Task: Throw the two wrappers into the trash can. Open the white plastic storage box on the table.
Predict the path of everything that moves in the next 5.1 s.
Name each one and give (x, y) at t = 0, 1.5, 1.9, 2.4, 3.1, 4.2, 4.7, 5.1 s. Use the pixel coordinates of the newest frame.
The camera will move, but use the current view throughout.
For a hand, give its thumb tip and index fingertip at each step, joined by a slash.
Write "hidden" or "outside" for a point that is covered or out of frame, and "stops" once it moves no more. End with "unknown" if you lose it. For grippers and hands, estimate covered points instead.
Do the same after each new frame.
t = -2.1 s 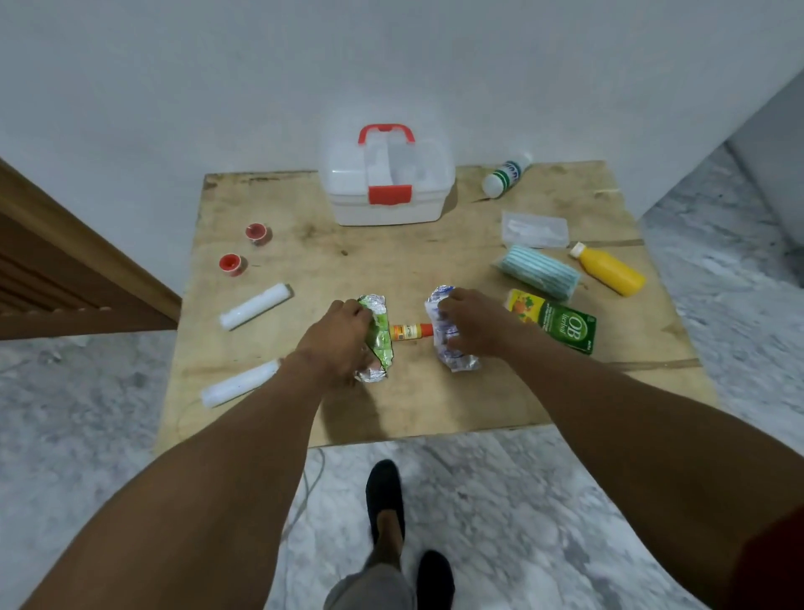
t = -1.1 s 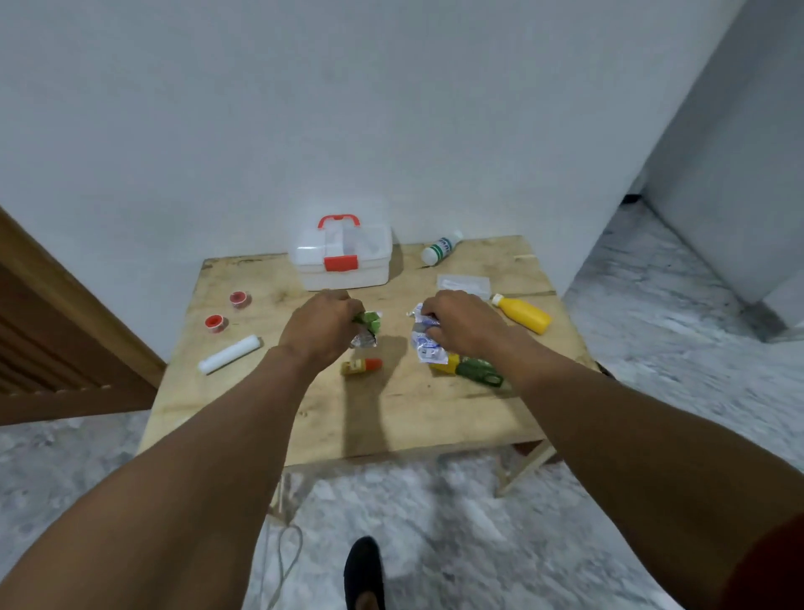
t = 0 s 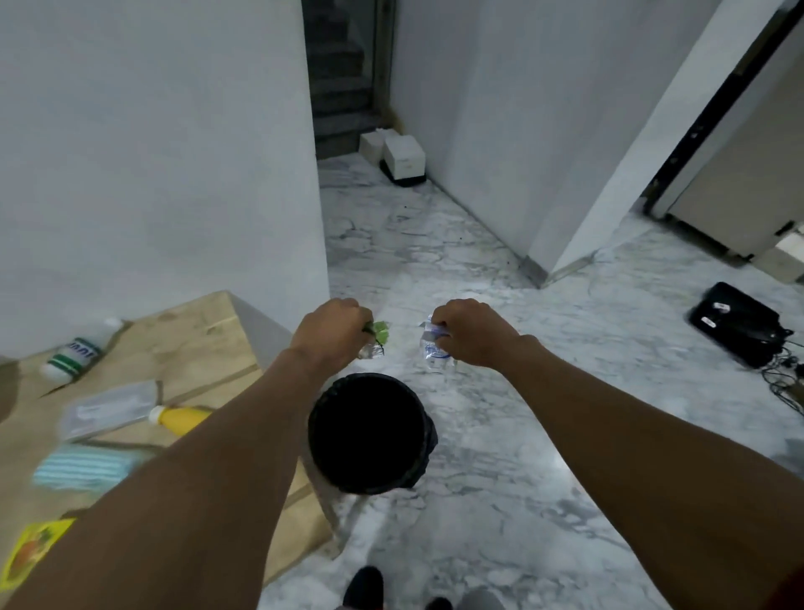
green crumpled wrapper: (376, 337) (366, 451) (366, 451) (366, 451) hidden hidden hidden hidden
white and blue crumpled wrapper: (435, 341) (382, 456) (382, 456) (382, 456) hidden hidden hidden hidden
left hand: (368, 328)/(366, 327) (372, 442)/(358, 431) (370, 342)/(354, 334) (319, 299)/(281, 280) outside outside outside outside
right hand: (447, 338)/(453, 334) (393, 426)/(387, 414) (388, 340)/(388, 324) (364, 289)/(358, 260) outside outside outside outside

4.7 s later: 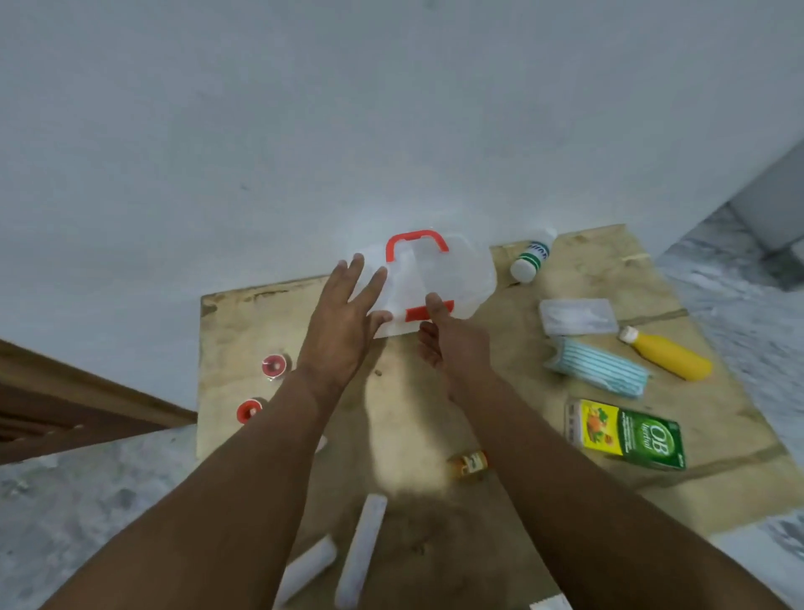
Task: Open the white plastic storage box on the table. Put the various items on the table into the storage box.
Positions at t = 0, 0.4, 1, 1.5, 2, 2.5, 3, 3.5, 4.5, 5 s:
white plastic storage box with red-handled lid: (423, 284) (424, 284) (423, 285) (420, 282) (417, 282) (410, 292) (414, 317) (426, 310) (427, 317) (422, 318)
left hand: (383, 318)/(377, 277) (383, 318)/(376, 279) (386, 312)/(376, 277) (386, 312)/(378, 277) (394, 306)/(377, 268) (409, 325)/(363, 280) (409, 363)/(357, 315) (420, 351)/(360, 302) (431, 364)/(371, 312) (426, 365)/(362, 311)
right hand: (430, 296)/(427, 317) (428, 295)/(427, 316) (428, 294)/(434, 306) (442, 296)/(464, 273) (445, 304)/(450, 289) (451, 311)/(455, 296) (460, 317)/(463, 309) (462, 192)/(464, 183) (431, 187)/(429, 166) (504, 343)/(508, 313)

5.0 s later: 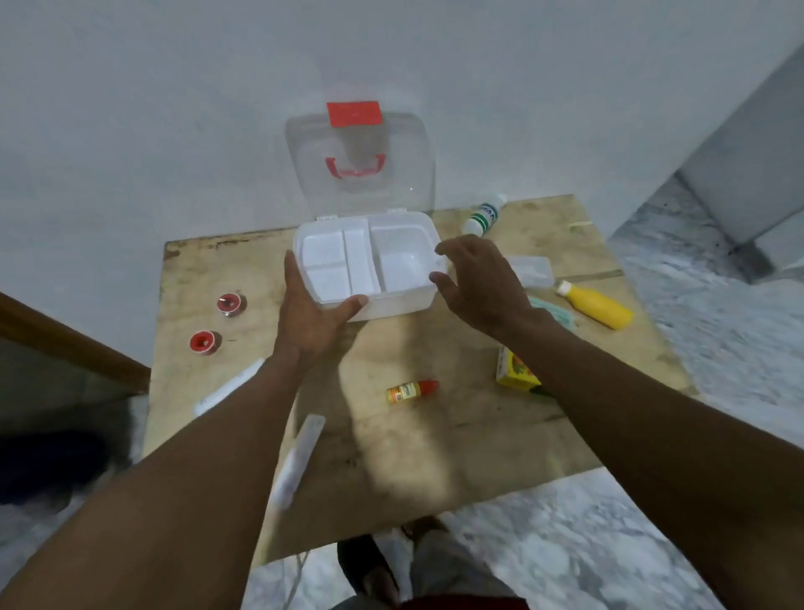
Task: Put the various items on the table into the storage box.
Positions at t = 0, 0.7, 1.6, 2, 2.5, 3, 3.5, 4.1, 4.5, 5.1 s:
green and yellow medicine carton: (519, 372) (537, 370) (422, 245) (387, 251) (378, 255) stops
pack of teal face masks: (553, 313) (553, 313) (553, 313) (553, 313) (553, 313) (553, 313) (539, 314) (525, 315) (506, 250) (409, 262)
right hand: (435, 279)/(442, 253) (550, 390)/(556, 348) (467, 282)/(468, 239) (406, 255)/(400, 226) (370, 272)/(376, 244) (383, 271)/(387, 233) (488, 284)/(497, 266) (543, 333)/(547, 309) (522, 278)/(523, 247) (429, 254)/(421, 234)

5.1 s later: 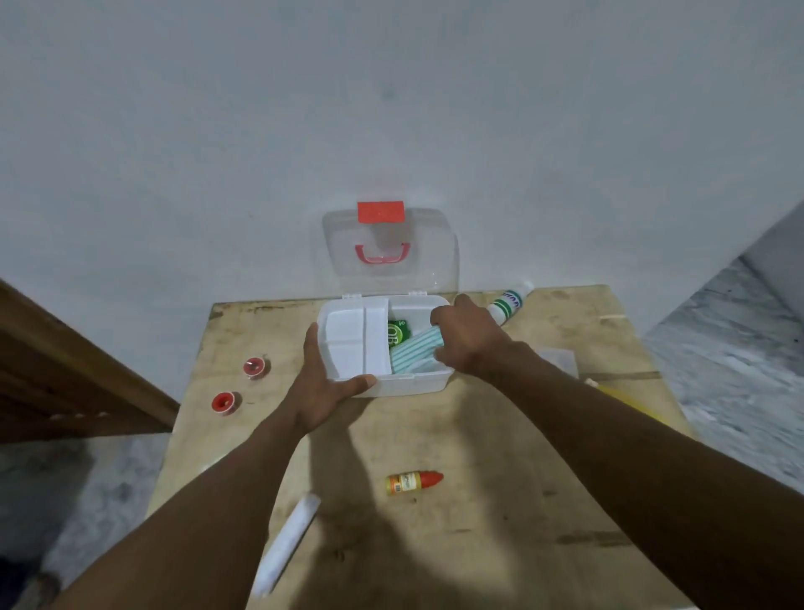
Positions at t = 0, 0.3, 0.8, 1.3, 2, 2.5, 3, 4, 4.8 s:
pack of teal face masks: (418, 350) (409, 357) (395, 361) stops
flat clear plastic packet: (558, 362) (558, 362) (558, 362) (558, 362) (535, 361) (536, 363) (522, 347) (414, 325) (396, 322)
left hand: (376, 378)/(334, 320) (375, 377)/(334, 321) (375, 376)/(334, 321) (369, 376)/(330, 319) (377, 380)/(337, 321) (379, 378)/(333, 321) (386, 381)/(354, 326) (381, 377)/(343, 317) (387, 366)/(339, 316)
right hand: (441, 341)/(436, 320) (424, 354)/(426, 341) (397, 365)/(406, 356) (390, 362)/(398, 356) (546, 382)/(551, 354) (547, 377)/(552, 350) (534, 369)/(539, 330) (423, 344)/(439, 305) (385, 342)/(396, 311)

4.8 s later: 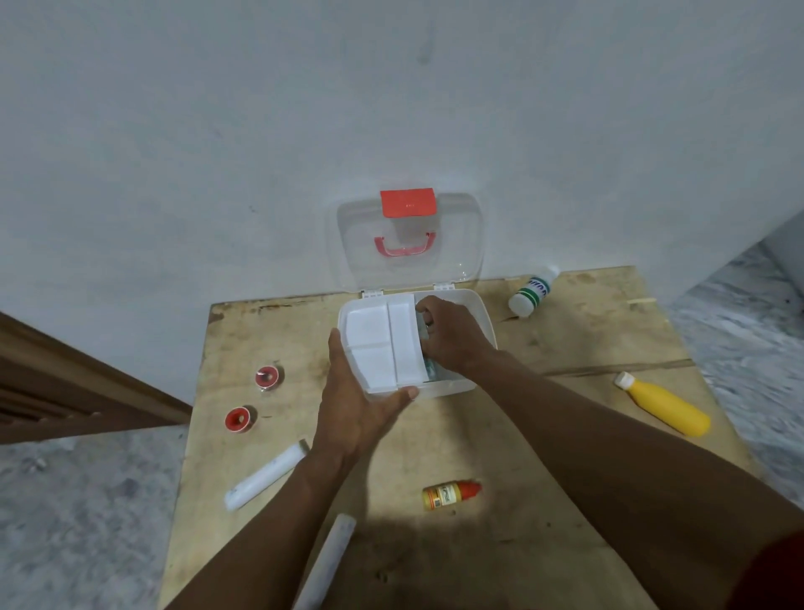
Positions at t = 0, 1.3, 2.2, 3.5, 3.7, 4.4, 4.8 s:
white plastic storage box with red-handled lid: (412, 340) (416, 346) (428, 334) (418, 346) stops
white bottle with green label: (533, 292) (533, 292) (524, 300) (482, 300) (473, 297) (462, 314) (459, 323)
right hand: (411, 344)/(420, 308) (520, 342)/(523, 324) (539, 278)/(563, 272) (469, 319)/(497, 268) (461, 318)/(482, 268) (470, 326)/(476, 294) (477, 326)/(472, 294)

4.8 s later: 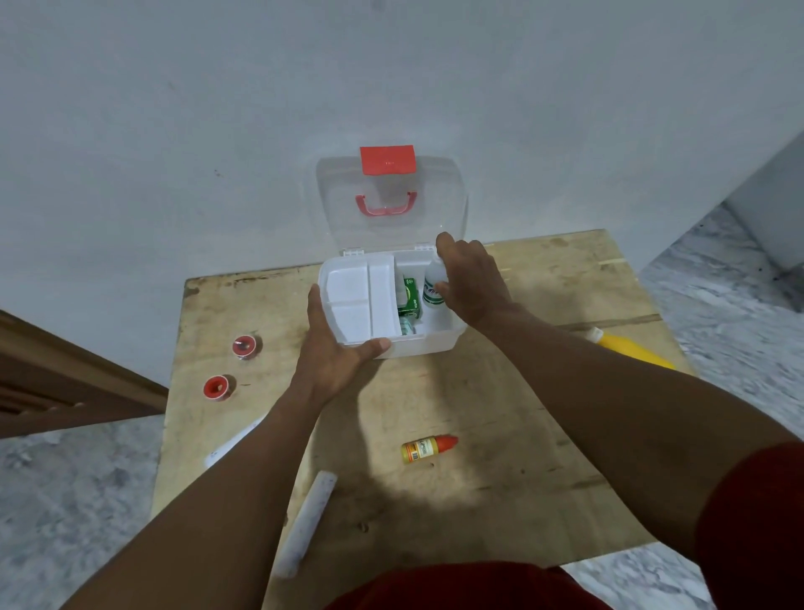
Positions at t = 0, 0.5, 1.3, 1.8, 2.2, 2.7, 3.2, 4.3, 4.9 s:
yellow bottle with white cap: (633, 350) (633, 350) (633, 350) (633, 350) (648, 354) (572, 325) (502, 276) (446, 298) (443, 293)
left hand: (389, 340)/(342, 285) (391, 337)/(338, 285) (388, 338)/(324, 280) (390, 340)/(339, 289) (390, 337)/(344, 290) (389, 338)/(337, 288) (392, 340)/(321, 286) (391, 337)/(340, 285) (394, 335)/(342, 286)
right hand: (450, 287)/(444, 255) (459, 292)/(452, 268) (491, 320)/(509, 290) (592, 347)/(593, 324) (605, 341)/(600, 321) (601, 336)/(579, 305) (494, 274)/(517, 240) (452, 311)/(455, 280) (455, 300)/(449, 275)

